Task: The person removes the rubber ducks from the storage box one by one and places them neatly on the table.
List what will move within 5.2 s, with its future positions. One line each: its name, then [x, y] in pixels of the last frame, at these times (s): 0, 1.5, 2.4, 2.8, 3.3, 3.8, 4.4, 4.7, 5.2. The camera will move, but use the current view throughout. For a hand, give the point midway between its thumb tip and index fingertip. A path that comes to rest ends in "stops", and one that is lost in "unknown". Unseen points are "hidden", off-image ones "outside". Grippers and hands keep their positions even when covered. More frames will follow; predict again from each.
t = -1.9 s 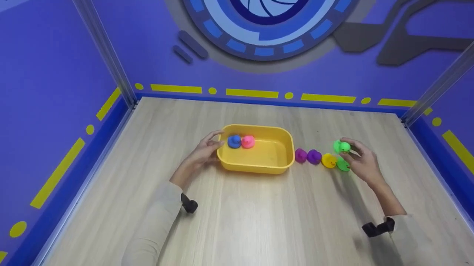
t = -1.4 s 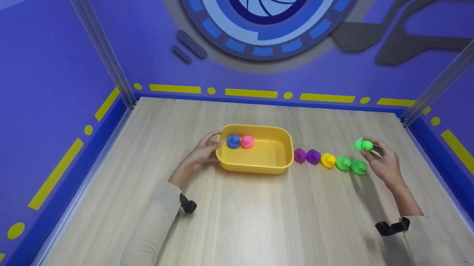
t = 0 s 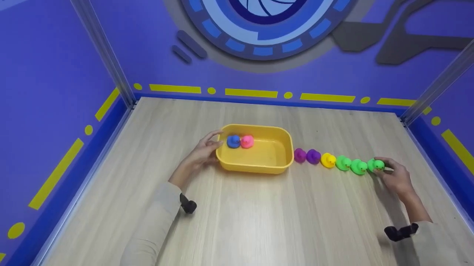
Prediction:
right hand: [376, 166] [375, 167] [361, 154] [343, 150] [326, 145] [306, 141] [285, 137] [275, 136] [262, 140]

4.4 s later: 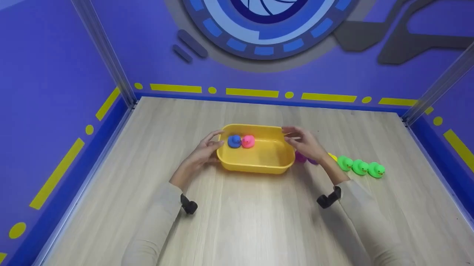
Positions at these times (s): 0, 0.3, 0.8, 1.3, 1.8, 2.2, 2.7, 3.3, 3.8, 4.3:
right hand: [286, 137] [276, 135] [263, 140] [253, 144] [249, 148] [247, 151] [249, 148] [254, 146] [256, 144] [258, 144]

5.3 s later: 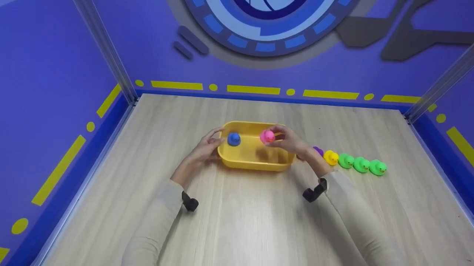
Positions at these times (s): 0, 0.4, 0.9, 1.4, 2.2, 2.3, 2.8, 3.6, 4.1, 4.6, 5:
pink rubber duck: [267, 137] [277, 135] [285, 135] [294, 134] [310, 138] [313, 138] [326, 139] [359, 140] [372, 143] [384, 148] [390, 153]
right hand: [268, 142] [278, 140] [286, 140] [295, 139] [313, 141] [315, 141] [326, 142] [359, 144] [372, 145] [383, 151] [388, 156]

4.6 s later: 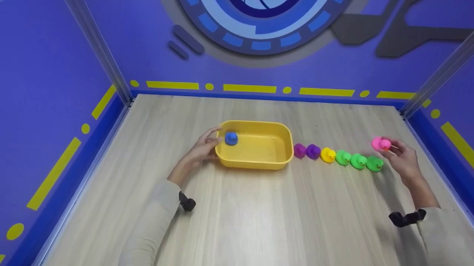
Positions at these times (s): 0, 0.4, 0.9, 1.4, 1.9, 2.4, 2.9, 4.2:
pink rubber duck: [381, 144] [386, 149] [390, 156] [391, 162] stops
right hand: [379, 148] [384, 153] [389, 159] [393, 164] [392, 166] [395, 165] [393, 158] [346, 142]

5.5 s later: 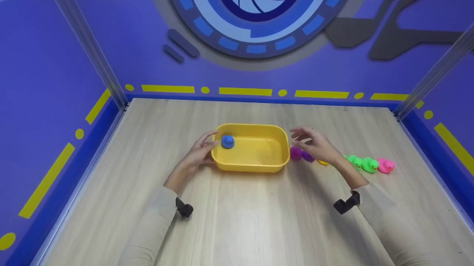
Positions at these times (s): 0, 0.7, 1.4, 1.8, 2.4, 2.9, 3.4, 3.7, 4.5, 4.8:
right hand: [294, 140] [274, 135] [257, 138] [248, 140] [234, 141] [228, 148] [227, 149] [228, 150] [233, 149] [232, 146]

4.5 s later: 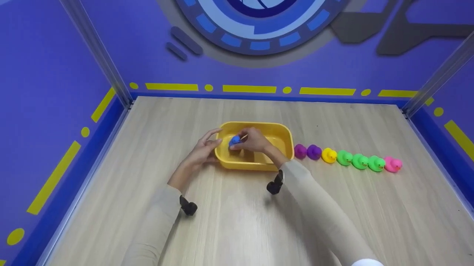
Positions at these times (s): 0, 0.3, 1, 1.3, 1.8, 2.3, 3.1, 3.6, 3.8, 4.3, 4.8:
blue rubber duck: [235, 140] [235, 138] [243, 139] [247, 139] [256, 139] [265, 138] [275, 136] [281, 136] [284, 136] [289, 133] [299, 129]
right hand: [236, 147] [235, 144] [243, 145] [246, 144] [255, 145] [266, 144] [276, 140] [283, 139] [286, 139] [290, 136] [300, 133]

